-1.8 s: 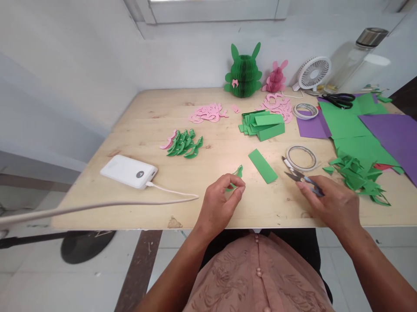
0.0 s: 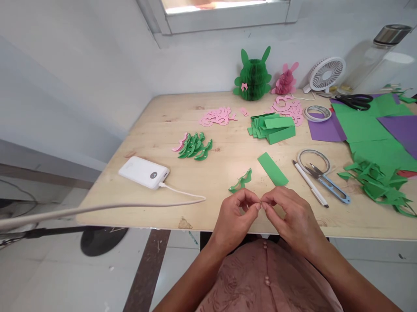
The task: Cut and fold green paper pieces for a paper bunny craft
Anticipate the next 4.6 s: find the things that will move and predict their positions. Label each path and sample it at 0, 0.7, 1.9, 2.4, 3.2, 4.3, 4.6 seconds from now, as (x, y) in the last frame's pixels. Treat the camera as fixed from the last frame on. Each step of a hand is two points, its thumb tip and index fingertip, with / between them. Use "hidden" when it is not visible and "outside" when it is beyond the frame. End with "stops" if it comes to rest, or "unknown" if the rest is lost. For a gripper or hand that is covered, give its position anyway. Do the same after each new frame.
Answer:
curvy green paper cutout: (242, 181) (245, 178) (251, 187) (251, 187) (254, 187) stops
left hand: (260, 204)/(260, 208) (242, 183)/(243, 177) (246, 185)/(244, 186) (257, 184)/(250, 180) (258, 185)/(254, 181) (259, 184)/(256, 183) (259, 183)/(257, 183)
right hand: (266, 203)/(263, 209) (271, 197)/(270, 202) (256, 182)/(256, 183) (256, 181)/(256, 182) (260, 183)/(259, 185) stops

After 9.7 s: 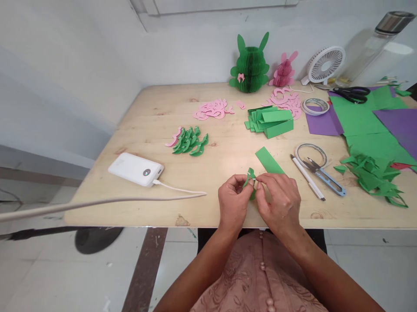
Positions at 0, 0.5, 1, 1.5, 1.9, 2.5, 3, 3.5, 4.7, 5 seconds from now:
blue-handled thread snips: (324, 177) (324, 177) (324, 177) (324, 177) (324, 177) (324, 177) (321, 163) (323, 163) (348, 178) (343, 184)
curvy green paper cutout: (251, 182) (252, 183) (255, 187) (258, 188) (263, 188) (262, 189) (255, 182) (259, 186) (246, 194) (246, 194)
left hand: (254, 182)/(253, 182) (256, 182)/(253, 182) (259, 183)/(255, 185) (262, 189)/(255, 179) (267, 190)/(265, 189) (261, 187)/(257, 185) (251, 186)/(255, 181) (258, 199)/(264, 180) (293, 169)/(298, 167) (298, 168)/(298, 171)
right hand: (261, 185)/(256, 183) (265, 183)/(259, 181) (259, 183)/(258, 186) (263, 181)/(263, 185) (270, 177)/(269, 182) (322, 167)/(317, 166) (317, 164)/(314, 164) (315, 163)/(313, 165) (318, 187)/(323, 181) (314, 190)/(318, 183)

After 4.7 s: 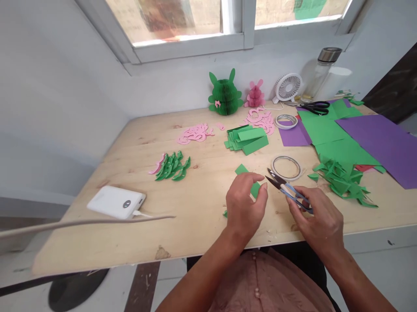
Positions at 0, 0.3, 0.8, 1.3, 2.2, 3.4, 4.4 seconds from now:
blue-handled thread snips: (291, 192) (284, 198) (283, 204) (282, 205) (279, 201) (284, 195) (298, 182)
left hand: (261, 185)/(265, 182) (266, 183)/(267, 185) (262, 183)/(263, 189) (263, 185)/(265, 190) (257, 185)/(263, 188) (256, 192)/(258, 198) (234, 218)/(235, 226)
right hand: (290, 198)/(293, 192) (285, 202)/(287, 195) (284, 207)/(286, 200) (284, 209)/(284, 200) (282, 206)/(283, 199) (284, 204)/(282, 201) (298, 191)/(298, 182)

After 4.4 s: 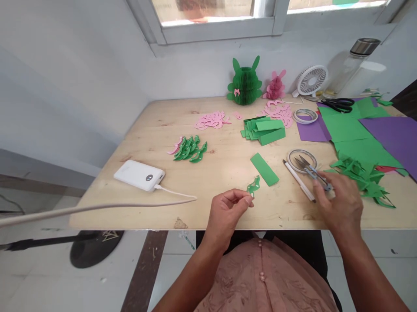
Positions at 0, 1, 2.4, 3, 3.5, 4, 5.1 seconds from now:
curvy green paper cutout: (253, 185) (253, 185) (241, 186) (238, 175) (238, 169) stops
left hand: (253, 198)/(253, 205) (259, 214)/(254, 217) (233, 191)/(234, 196) (237, 186)/(234, 182) (245, 180)/(245, 182) (241, 178)/(240, 177) (242, 179)/(240, 179)
right hand: (314, 182)/(315, 174) (262, 218)/(257, 216) (263, 205)/(268, 188) (244, 182)/(262, 156) (246, 177)/(255, 149) (249, 177)/(245, 179) (248, 178)/(245, 182)

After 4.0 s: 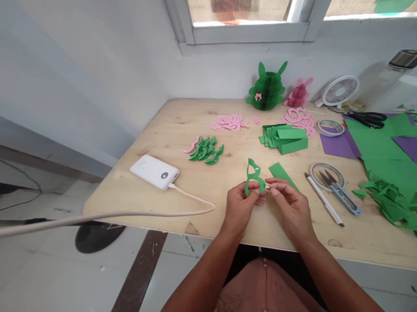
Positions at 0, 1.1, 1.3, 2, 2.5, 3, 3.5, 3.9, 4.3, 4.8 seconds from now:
left hand: (264, 189)/(261, 187) (265, 190)/(261, 189) (266, 190)/(261, 190) (266, 191)/(263, 193) (267, 192)/(264, 194) stops
right hand: (271, 189)/(267, 191) (271, 190)/(266, 194) (271, 190)/(266, 194) (272, 190)/(268, 194) (271, 190)/(268, 197) stops

